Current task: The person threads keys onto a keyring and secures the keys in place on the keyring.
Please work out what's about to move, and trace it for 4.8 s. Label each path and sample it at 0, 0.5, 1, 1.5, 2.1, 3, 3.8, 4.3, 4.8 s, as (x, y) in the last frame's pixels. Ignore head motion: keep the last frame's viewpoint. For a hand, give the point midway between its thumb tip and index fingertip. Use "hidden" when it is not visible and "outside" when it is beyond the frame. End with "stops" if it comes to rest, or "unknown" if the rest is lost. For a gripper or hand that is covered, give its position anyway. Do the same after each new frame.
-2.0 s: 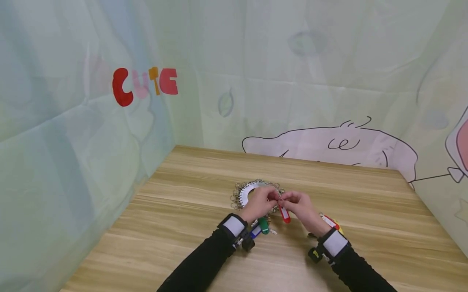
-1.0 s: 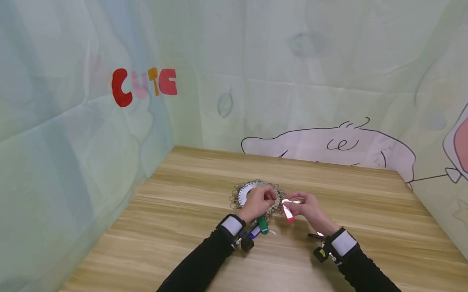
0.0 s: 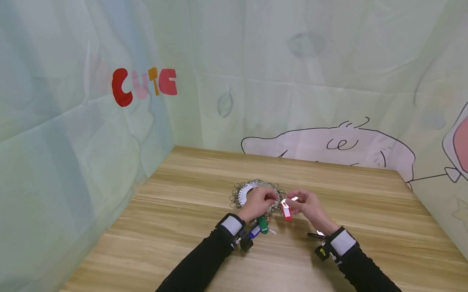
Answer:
key with red tag: (286, 210) (274, 224) stops
key with red tag: (330, 223) (330, 223) (330, 223) (330, 223) (332, 226) (309, 200) (292, 209) (290, 212) (286, 213)
left hand: (266, 199) (263, 208) (269, 211) (273, 216) (272, 216) (271, 199) stops
right hand: (277, 200) (280, 204) (306, 208) (309, 217) (310, 211) (298, 194) (273, 202) stops

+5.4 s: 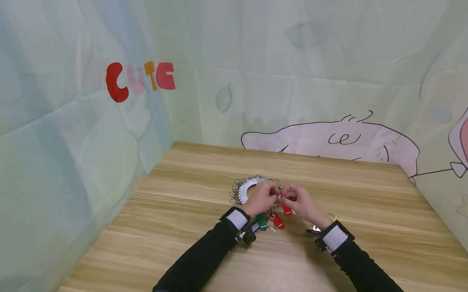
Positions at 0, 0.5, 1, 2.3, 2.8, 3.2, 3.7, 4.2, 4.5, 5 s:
key with red tag: (287, 209) (286, 213) (281, 235) (284, 211) (284, 211) (283, 211) (285, 212) (287, 209) stops
right hand: (272, 197) (271, 199) (274, 217) (270, 198) (269, 199) (270, 200) (270, 202) (272, 197) stops

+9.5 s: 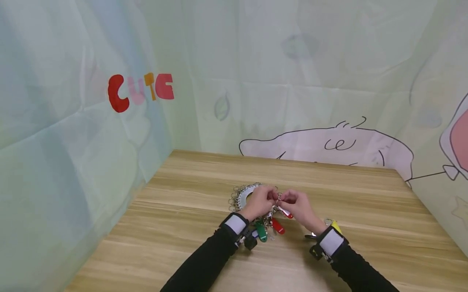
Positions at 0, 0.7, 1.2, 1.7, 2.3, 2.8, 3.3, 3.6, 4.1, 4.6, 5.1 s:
key with red tag: (287, 213) (288, 212) (288, 211) (285, 209) (289, 207) (292, 206) (293, 206) (292, 206) (280, 221) stops
left hand: (266, 199) (269, 199) (267, 200) (265, 198) (264, 198) (266, 197) (266, 197) (266, 197) (269, 202) (265, 205) (268, 209)
right hand: (270, 201) (271, 200) (271, 201) (270, 203) (270, 204) (280, 196) (281, 194) (281, 195) (271, 213) (298, 206) (321, 214)

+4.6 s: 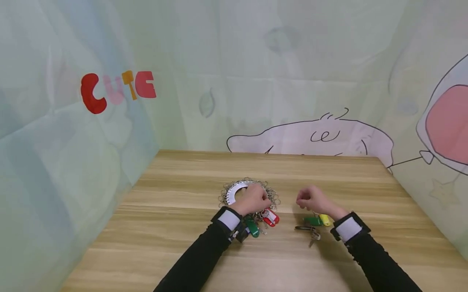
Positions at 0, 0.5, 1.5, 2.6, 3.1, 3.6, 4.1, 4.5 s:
key with yellow tag: (325, 220) (325, 220) (300, 201) (281, 206) stops
left hand: (255, 202) (258, 205) (265, 203) (262, 196) stops
right hand: (287, 200) (310, 206) (292, 187) (265, 198) stops

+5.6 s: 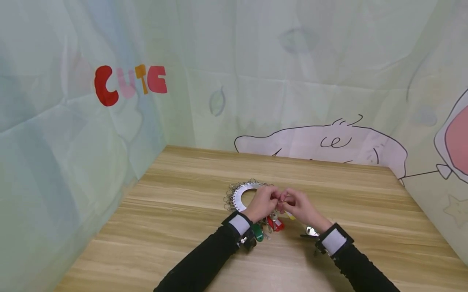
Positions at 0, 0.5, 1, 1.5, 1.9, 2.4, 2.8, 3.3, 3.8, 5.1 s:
key with yellow tag: (290, 214) (288, 213) (288, 211) (286, 201) (286, 204) (289, 212) (287, 200) (287, 202) (286, 201) (289, 208)

